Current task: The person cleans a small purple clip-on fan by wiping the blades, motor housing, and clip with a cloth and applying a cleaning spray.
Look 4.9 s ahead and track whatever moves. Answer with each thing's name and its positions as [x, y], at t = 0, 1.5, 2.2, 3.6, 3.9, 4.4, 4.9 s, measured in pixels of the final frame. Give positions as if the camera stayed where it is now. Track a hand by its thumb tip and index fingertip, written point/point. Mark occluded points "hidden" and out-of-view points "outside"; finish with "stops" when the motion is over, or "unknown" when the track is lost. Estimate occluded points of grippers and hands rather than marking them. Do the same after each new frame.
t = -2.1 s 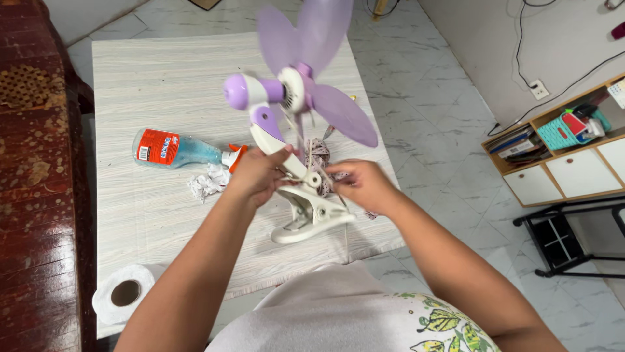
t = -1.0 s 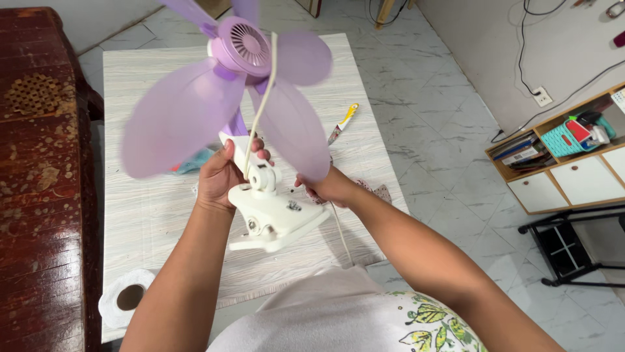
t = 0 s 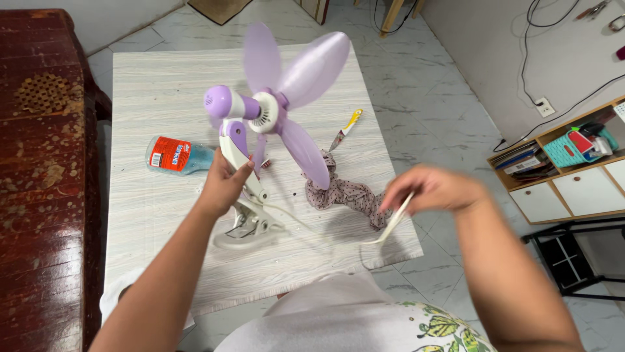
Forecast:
purple clip-on fan: [262, 122] [236, 67] [252, 113] [260, 169] [265, 175] [258, 184] [247, 176]
pink dotted cloth: [344, 193] [344, 193] [330, 189] [306, 175] [302, 161] [317, 155] [330, 175]
left hand: [252, 163]/[239, 144] [269, 132]/[247, 116] [266, 169]/[257, 163] [282, 206]/[274, 200] [286, 206]/[278, 202] [287, 203]/[282, 201] [286, 197]/[278, 198]
right hand: [410, 214]/[390, 208] [273, 214]/[270, 198] [348, 207]/[352, 197] [278, 186]/[275, 186] [278, 201]/[272, 193] [300, 225]/[299, 198] [328, 198]/[334, 187]

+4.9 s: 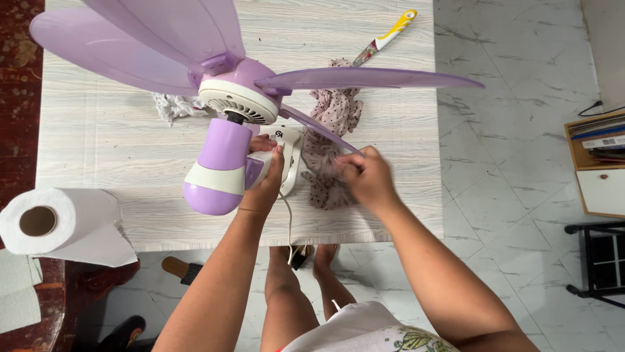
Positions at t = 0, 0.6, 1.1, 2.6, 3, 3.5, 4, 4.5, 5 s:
purple clip-on fan: [237, 110] [254, 96] [249, 91] [312, 48] [321, 36] [331, 46] [330, 42] [363, 40] [355, 52]
pink dotted cloth: [327, 142] [322, 143] [309, 140] [332, 210] [278, 192] [337, 203] [339, 204] [321, 202] [319, 189]
left hand: [281, 148]/[271, 148] [285, 145]/[276, 141] [282, 139]/[276, 139] [302, 192]/[304, 193] [218, 173]/[236, 154] [329, 158]/[325, 140] [339, 157]/[329, 130] [302, 170]/[311, 160] [315, 140]/[303, 113]
right hand: [334, 162]/[347, 151] [296, 149]/[293, 124] [302, 183]/[300, 170] [290, 134]/[286, 114] [301, 121]/[307, 104] [305, 90]/[313, 81] [314, 96]/[320, 85] [317, 127]/[323, 118] [314, 139]/[322, 126]

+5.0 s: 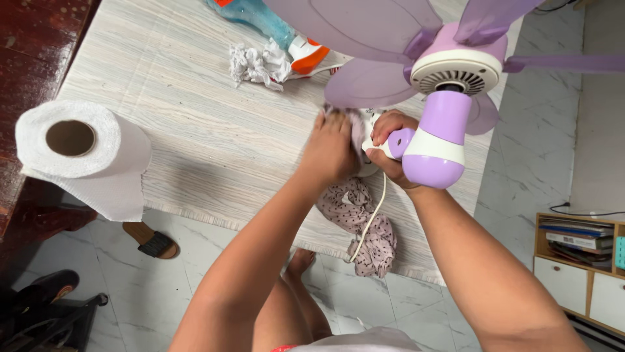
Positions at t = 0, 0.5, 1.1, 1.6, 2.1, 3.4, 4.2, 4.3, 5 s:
purple clip-on fan: [449, 83] [465, 69] [483, 98] [473, 120] [462, 114] [511, 133] [483, 107] [480, 105] [456, 106]
pink dotted cloth: [352, 203] [352, 206] [356, 215] [364, 215] [363, 215] [374, 213] [494, 125] [386, 97] [346, 181]
left hand: [350, 150]/[346, 119] [351, 157]/[344, 117] [346, 176]/[353, 166] [390, 173]/[386, 134] [400, 143]/[405, 138] [444, 166]/[428, 168] unknown
right hand: [367, 152]/[383, 142] [381, 154]/[397, 140] [408, 148]/[428, 138] [420, 163]/[433, 139] [431, 154]/[439, 116] [482, 231]/[553, 158] [443, 178]/[486, 122] [441, 170]/[483, 123] [408, 197]/[461, 116]

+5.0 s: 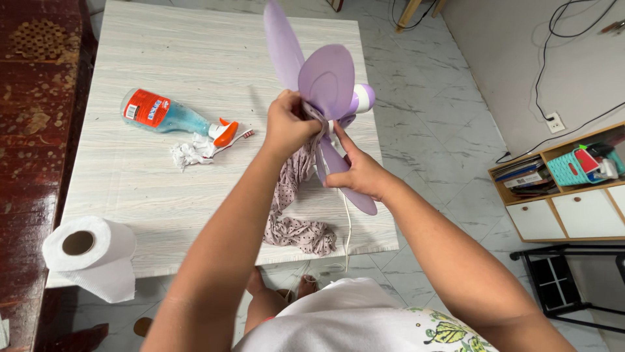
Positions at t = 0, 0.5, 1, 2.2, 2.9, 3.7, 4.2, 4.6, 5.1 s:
purple clip-on fan: [324, 115] [319, 115] [322, 125] [309, 116] [307, 115] [307, 124] [309, 134] stops
pink dotted cloth: [288, 196] [295, 197] [280, 146] [265, 182] [263, 181] [285, 211] [301, 225] [302, 224] [293, 223]
left hand: [320, 124]/[312, 102] [307, 106]/[311, 101] [320, 52]/[320, 35] [289, 115]/[292, 105] [280, 112]/[284, 102] [292, 137]/[291, 150] [303, 161]/[295, 142] [312, 161]/[301, 149] [269, 199]/[264, 214]
right hand: [327, 184]/[335, 120] [325, 181]/[331, 121] [337, 182]/[326, 126] [332, 182]/[323, 123] [326, 183]/[323, 122] [296, 194]/[312, 152] [324, 157]/[331, 131] [319, 164]/[334, 122] [319, 166]/[331, 118]

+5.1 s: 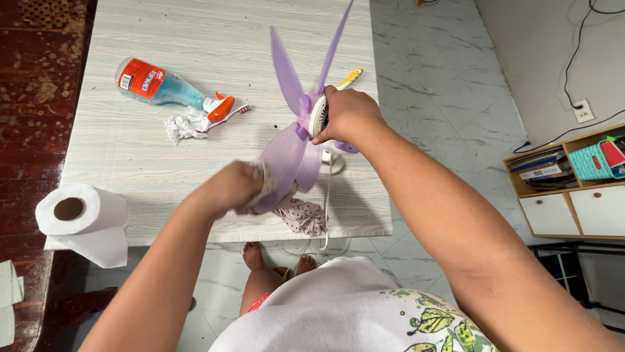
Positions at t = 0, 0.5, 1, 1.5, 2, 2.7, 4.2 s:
purple clip-on fan: [314, 117] [313, 118] [322, 113] [321, 114] [339, 113] [353, 110] [365, 92]
pink dotted cloth: [291, 207] [293, 207] [295, 203] [281, 201] [286, 187] [286, 157] [288, 197]
left hand: [267, 183]/[262, 197] [300, 134]/[298, 137] [323, 139]/[302, 120] [265, 163]/[245, 190] [315, 171]/[301, 157] [273, 89]/[276, 100] [294, 178]/[295, 175]
right hand: [318, 150]/[333, 100] [313, 151]/[332, 97] [320, 141]/[345, 99] [321, 145]/[344, 97] [330, 139]/[340, 127] [353, 134]/[374, 111] [356, 118]/[374, 86]

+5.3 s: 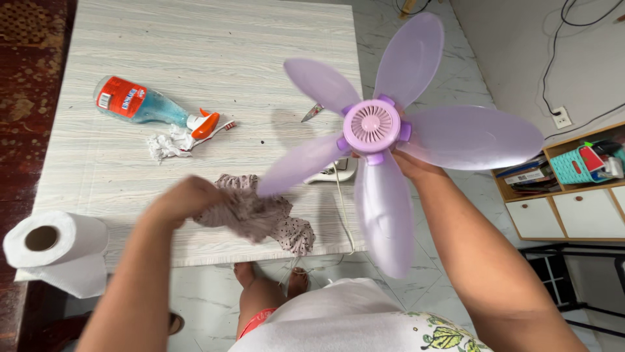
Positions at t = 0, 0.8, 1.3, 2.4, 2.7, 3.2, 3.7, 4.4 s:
purple clip-on fan: [371, 129] [356, 155] [367, 148] [419, 122] [396, 115] [363, 135] [354, 139] [367, 130]
pink dotted cloth: [256, 213] [283, 209] [295, 211] [291, 223] [302, 194] [305, 207] [312, 198] [285, 149]
left hand: [228, 195]/[219, 203] [326, 179]/[340, 166] [308, 202]/[316, 202] [262, 228]/[278, 231] [317, 154]/[328, 141] [330, 126]/[347, 130] [300, 105]/[317, 108] [337, 113]/[337, 112]
right hand: [360, 140]/[365, 110] [343, 161]/[345, 128] [343, 152]/[353, 117] [370, 133]/[390, 98] [356, 146]/[372, 108] [338, 147]/[352, 109] [336, 149]/[351, 111] [345, 145]/[363, 105]

